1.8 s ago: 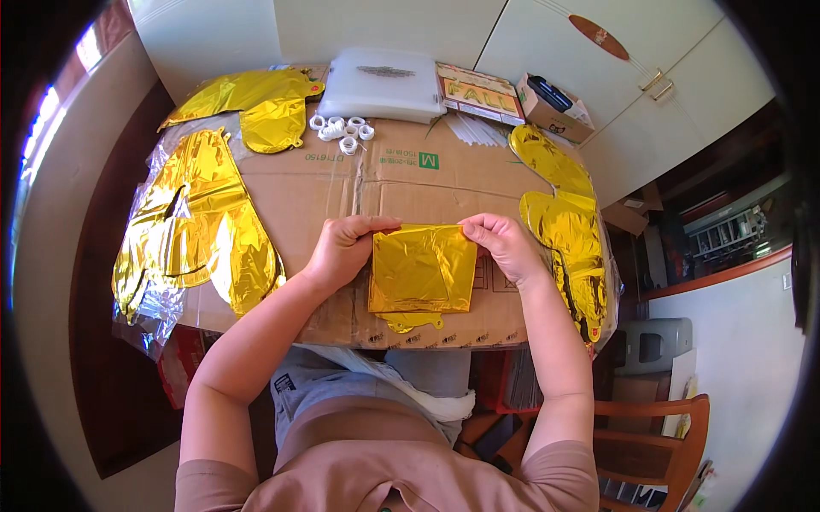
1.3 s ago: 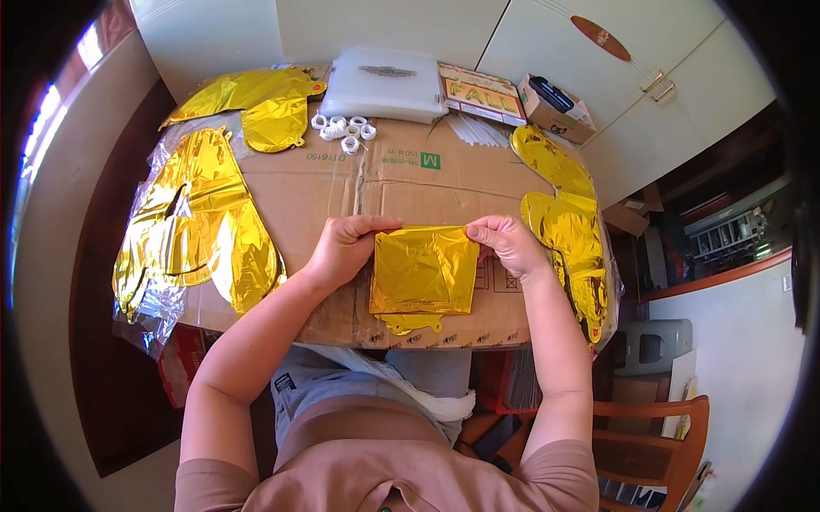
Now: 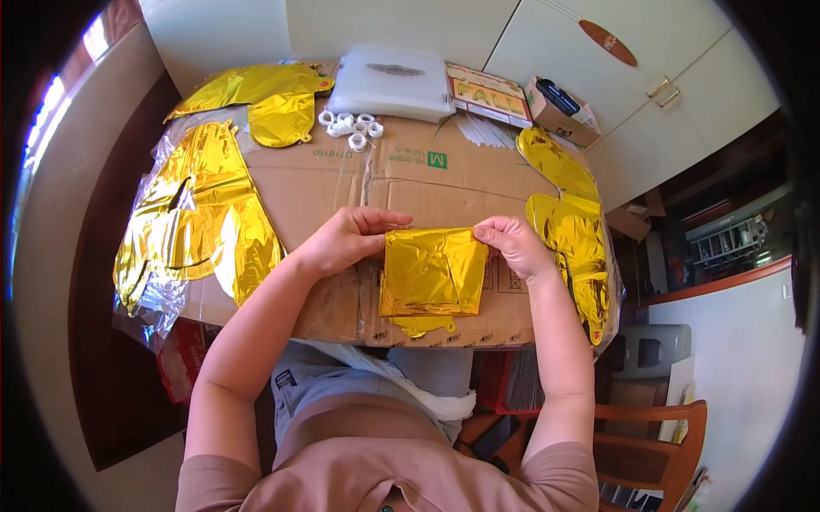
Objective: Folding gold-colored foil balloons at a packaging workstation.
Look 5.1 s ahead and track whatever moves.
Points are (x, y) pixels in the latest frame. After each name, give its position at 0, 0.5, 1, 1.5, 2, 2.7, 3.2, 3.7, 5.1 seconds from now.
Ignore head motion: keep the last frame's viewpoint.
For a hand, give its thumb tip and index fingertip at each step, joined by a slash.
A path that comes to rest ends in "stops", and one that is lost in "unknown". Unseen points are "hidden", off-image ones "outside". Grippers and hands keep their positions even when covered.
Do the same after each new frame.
left hand: (394, 235)/(410, 219) (387, 220)/(401, 217) (387, 220)/(397, 213) (388, 229)/(387, 210) (396, 244)/(401, 212) (420, 305)/(424, 251) unknown
right hand: (477, 229)/(470, 233) (470, 231)/(465, 235) (471, 228)/(465, 234) (462, 230)/(463, 242) (460, 231)/(466, 243) (460, 232)/(470, 244) (486, 228)/(488, 223) (486, 249)/(481, 237) (435, 276)/(446, 234)

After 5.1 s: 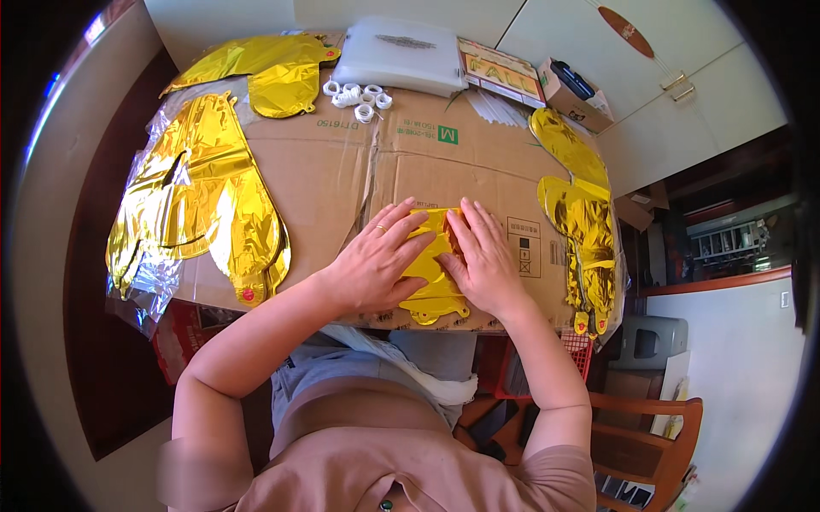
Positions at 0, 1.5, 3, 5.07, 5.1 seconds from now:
left hand: (419, 281)/(431, 230) (379, 222)/(368, 171) (428, 286)/(410, 225) (423, 296)/(405, 236) (423, 296)/(404, 236)

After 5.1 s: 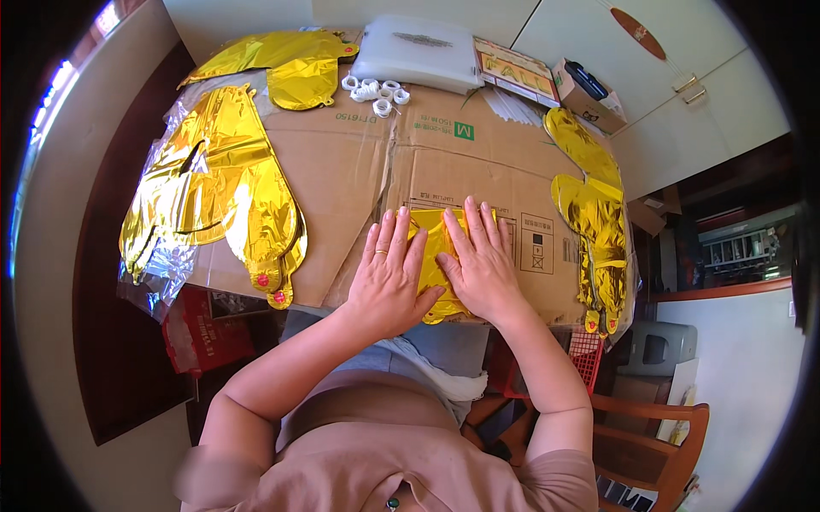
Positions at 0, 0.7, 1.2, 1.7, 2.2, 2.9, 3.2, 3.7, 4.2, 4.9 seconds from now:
left hand: (436, 288)/(420, 228) (463, 277)/(444, 214) (446, 285)/(427, 217) (449, 296)/(428, 217) (427, 286)/(400, 209) (448, 279)/(433, 218) (449, 280)/(437, 220) (443, 278)/(436, 219) (450, 283)/(439, 220) unknown
right hand: (440, 256)/(449, 211) (438, 257)/(450, 212) (453, 256)/(465, 208) (453, 256)/(472, 207) unknown

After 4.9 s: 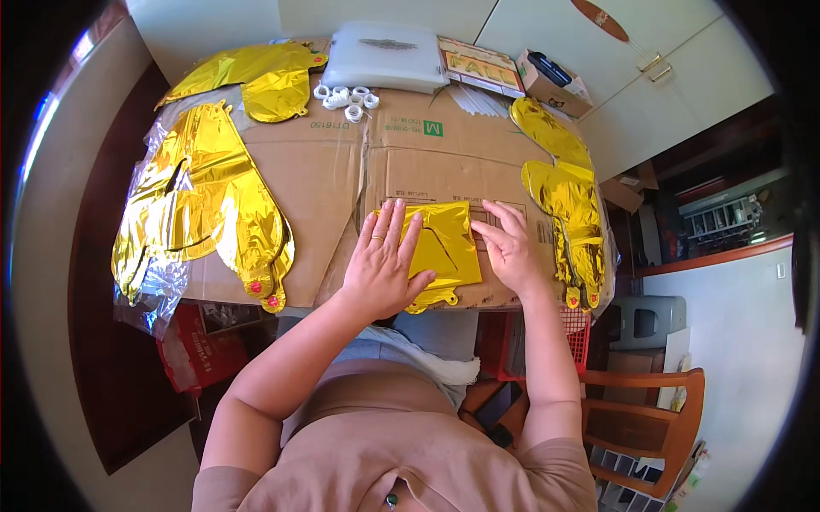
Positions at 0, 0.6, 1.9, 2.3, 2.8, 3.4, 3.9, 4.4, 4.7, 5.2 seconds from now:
folded gold foil balloon: (424, 249) (422, 250) (421, 265) (421, 266) (421, 263) (421, 261) (418, 257) stops
right hand: (489, 238)/(475, 222) (450, 239)/(460, 198) (441, 274)/(448, 231) (429, 334)/(435, 311) (434, 313)/(431, 302) (431, 311)/(425, 296) (429, 299)/(430, 286) (427, 286)/(434, 276) (429, 291)/(431, 279) (432, 307)/(424, 295)

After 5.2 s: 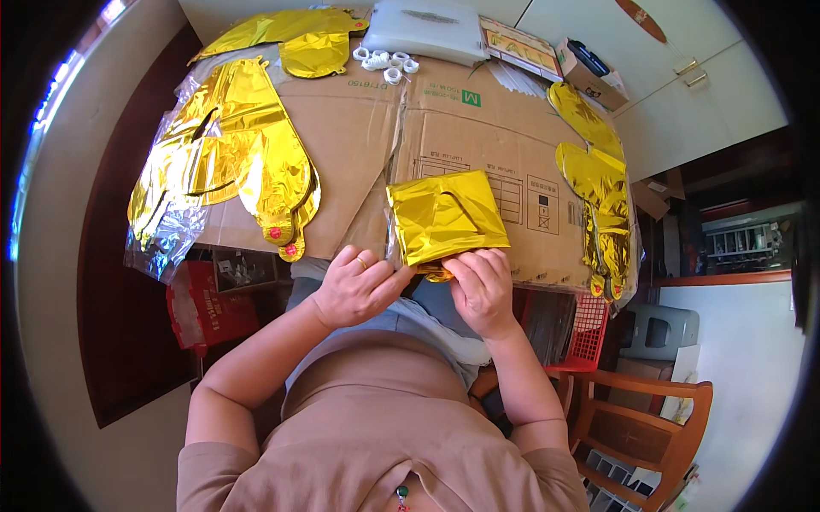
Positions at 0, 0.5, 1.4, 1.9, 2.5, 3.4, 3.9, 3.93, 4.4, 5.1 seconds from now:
folded gold foil balloon: (447, 218) (439, 221) (431, 217) (428, 216) (427, 216) (424, 217) stops
left hand: (398, 281)/(407, 274) (399, 277)/(399, 271) (397, 275)/(394, 274) (397, 271)/(389, 276) (397, 271)/(388, 276) (390, 304)/(402, 274) (391, 301)/(404, 273) (391, 301)/(404, 273) (390, 299)/(402, 274) (387, 299)/(393, 274)
right hand: (455, 274)/(449, 259) (460, 274)/(458, 258) (459, 250)/(473, 247) (445, 271)/(455, 267) (422, 277)/(429, 255) (420, 281)/(423, 257) (412, 283)/(419, 252) (411, 283)/(418, 252) (443, 281)/(446, 266) (431, 269)/(415, 243)

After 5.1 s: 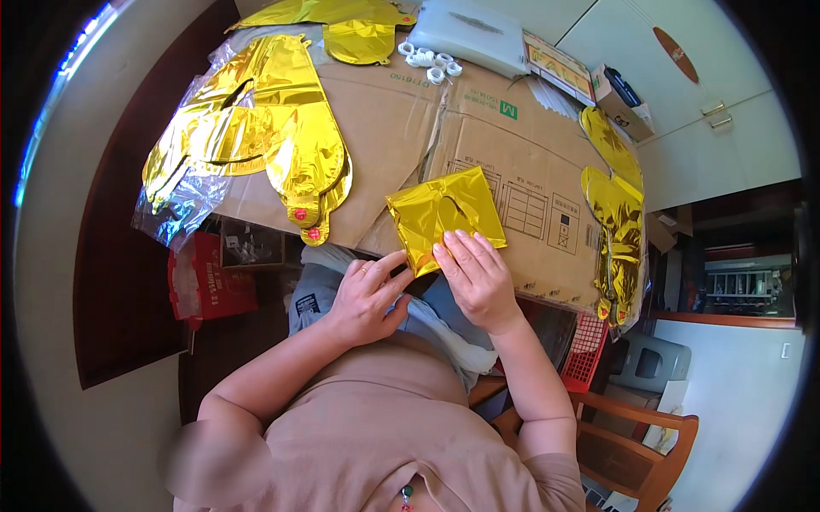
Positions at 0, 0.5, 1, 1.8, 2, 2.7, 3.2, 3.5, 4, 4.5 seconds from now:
folded gold foil balloon: (447, 220) (448, 218) (446, 217) (443, 221) (441, 220) (445, 222) (452, 222) (452, 222) (455, 223) (476, 223)
left hand: (402, 296)/(413, 272) (392, 284)/(404, 264) (443, 250)/(442, 194) (432, 251)/(425, 185) (402, 234)/(398, 175) (388, 200)/(393, 180) (395, 185)/(399, 177) (396, 185)/(399, 179) (450, 237)/(460, 196) (481, 239)/(467, 178)
right hand: (450, 271)/(439, 244) (439, 269)/(439, 239) (437, 272)/(436, 245) (423, 224)/(439, 175) (414, 234)/(433, 178) (419, 234)/(442, 179) (423, 232)/(453, 180) (424, 230)/(453, 180) (435, 227)/(461, 182) (454, 221)/(486, 184)

